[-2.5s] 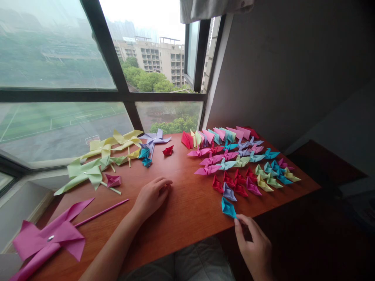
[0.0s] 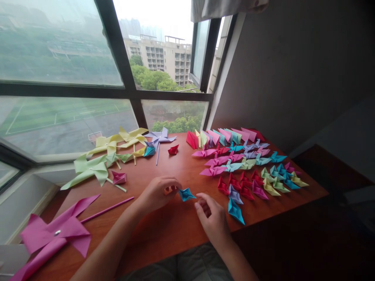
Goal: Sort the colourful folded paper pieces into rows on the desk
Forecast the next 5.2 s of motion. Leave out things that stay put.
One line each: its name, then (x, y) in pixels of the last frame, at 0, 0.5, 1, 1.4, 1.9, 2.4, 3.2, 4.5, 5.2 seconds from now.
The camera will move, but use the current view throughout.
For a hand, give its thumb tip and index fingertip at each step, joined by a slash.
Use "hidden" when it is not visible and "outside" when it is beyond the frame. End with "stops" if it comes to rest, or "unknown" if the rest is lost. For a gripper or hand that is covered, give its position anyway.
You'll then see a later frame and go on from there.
blue paper boat: (186, 195) (190, 200) (248, 205) (252, 209) (249, 208) stops
left hand: (176, 190)/(182, 192) (177, 191)/(184, 192) (175, 187)/(182, 186) (176, 186)/(181, 186) (176, 186)/(181, 186) (176, 186)/(181, 186) (177, 186)/(181, 187) (176, 186)/(181, 187) (164, 169)/(165, 163)
right hand: (198, 204)/(196, 198) (203, 207)/(198, 210) (263, 222)/(261, 219) (264, 224)/(262, 221) (259, 220)/(259, 217) (257, 221)/(259, 218) (255, 220)/(257, 218) (249, 216)/(253, 214) (207, 220)/(202, 213)

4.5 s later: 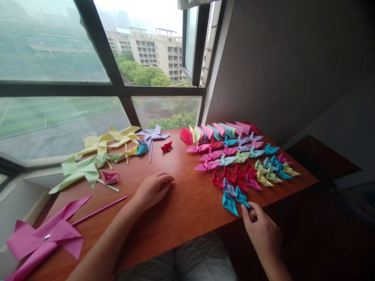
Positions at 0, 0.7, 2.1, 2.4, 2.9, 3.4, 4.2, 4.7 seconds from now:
red paper boat: (166, 147) (166, 147) (178, 201) (178, 203) (190, 203) (263, 198) (253, 197) (255, 196)
left hand: (170, 184)/(175, 184) (157, 167)/(159, 161) (165, 201)/(172, 203) (165, 201)/(173, 203) (159, 192)/(165, 187) (165, 196)/(170, 193) stops
right hand: (243, 207)/(247, 206) (200, 215)/(195, 209) (189, 203)/(187, 195) (188, 206)/(183, 206) (203, 215)/(198, 214) (273, 211)/(271, 206) (262, 205)/(261, 202) (263, 205)/(263, 200)

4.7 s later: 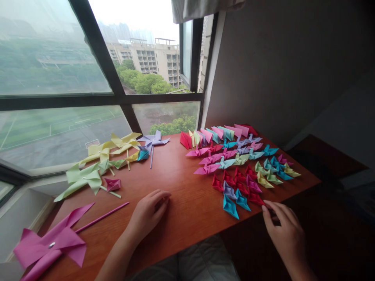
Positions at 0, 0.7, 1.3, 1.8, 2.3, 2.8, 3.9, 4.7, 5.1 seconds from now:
pink paper boat: (113, 184) (113, 184) (120, 185) (172, 209) (183, 219) (197, 217) (268, 196) stops
left hand: (167, 201)/(171, 199) (120, 185)/(121, 181) (120, 190)/(118, 193) (159, 214)/(166, 213) (173, 224)/(180, 223) (174, 222)/(182, 222) (169, 214)/(174, 210) (169, 214)/(174, 210) unknown
right hand: (264, 208)/(264, 203) (191, 214)/(185, 213) (193, 217)/(187, 218) (193, 216)/(188, 212) (196, 220)/(192, 221) (214, 221)/(209, 223) (278, 201)/(279, 201) stops

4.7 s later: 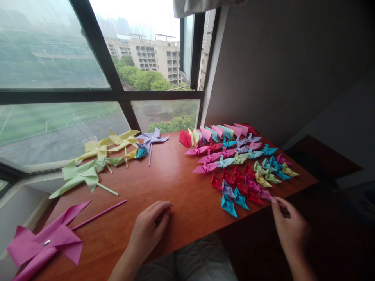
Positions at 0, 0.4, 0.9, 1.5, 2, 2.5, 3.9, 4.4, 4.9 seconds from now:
light green paper boat: (115, 162) (115, 162) (115, 162) (115, 162) (115, 162) hidden (185, 211) (187, 210) (283, 187)
right hand: (274, 200)/(275, 200) (273, 201)/(275, 200) (274, 201)/(275, 200) (205, 224)/(198, 223) (188, 220)/(182, 222) (188, 221)/(182, 222) (198, 215)/(193, 214) (203, 219)/(197, 219) (295, 201)/(295, 197)

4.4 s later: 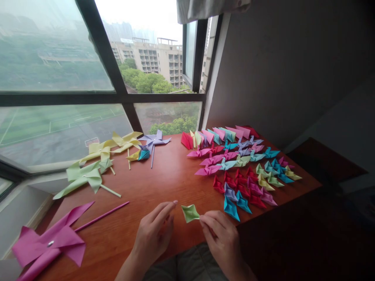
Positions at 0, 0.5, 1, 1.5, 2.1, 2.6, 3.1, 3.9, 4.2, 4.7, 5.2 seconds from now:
light green paper boat: (190, 213) (286, 191) (282, 195) stops
light green paper boat: (105, 165) (105, 165) (105, 165) (105, 165) (105, 165) (105, 165) (105, 165) (115, 167) (146, 183) (183, 206) (182, 208)
left hand: (170, 217)/(178, 205) (174, 213)/(180, 205) (173, 212)/(180, 207) (174, 212)/(180, 207) (174, 212)/(180, 207) (159, 197)/(163, 194) (104, 169)/(98, 165) (118, 168)/(115, 163) (145, 179)/(144, 182) (180, 196)/(178, 205) (183, 210)/(183, 213)
right hand: (206, 222)/(200, 222) (299, 205)/(299, 201) (295, 204)/(293, 201) (290, 202)/(289, 199) (298, 204)/(297, 201) (206, 218)/(199, 217) (190, 216)/(184, 217) (190, 218)/(184, 219) (190, 218)/(183, 219) (189, 216)/(187, 207) (195, 214)/(189, 211)

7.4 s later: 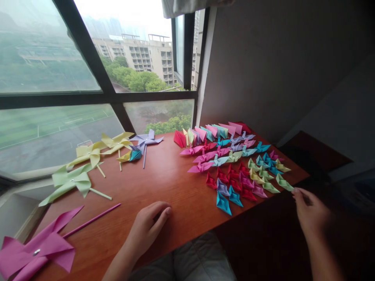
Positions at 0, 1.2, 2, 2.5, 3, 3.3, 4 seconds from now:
yellow paper boat: (125, 157) (125, 157) (125, 157) (125, 157) (125, 157) (125, 159) (161, 200)
left hand: (170, 211)/(171, 214) (171, 211)/(173, 214) (168, 210)/(171, 213) (139, 179)/(140, 178) (117, 161)/(117, 158) (115, 160)/(115, 158) (150, 194)/(153, 193)

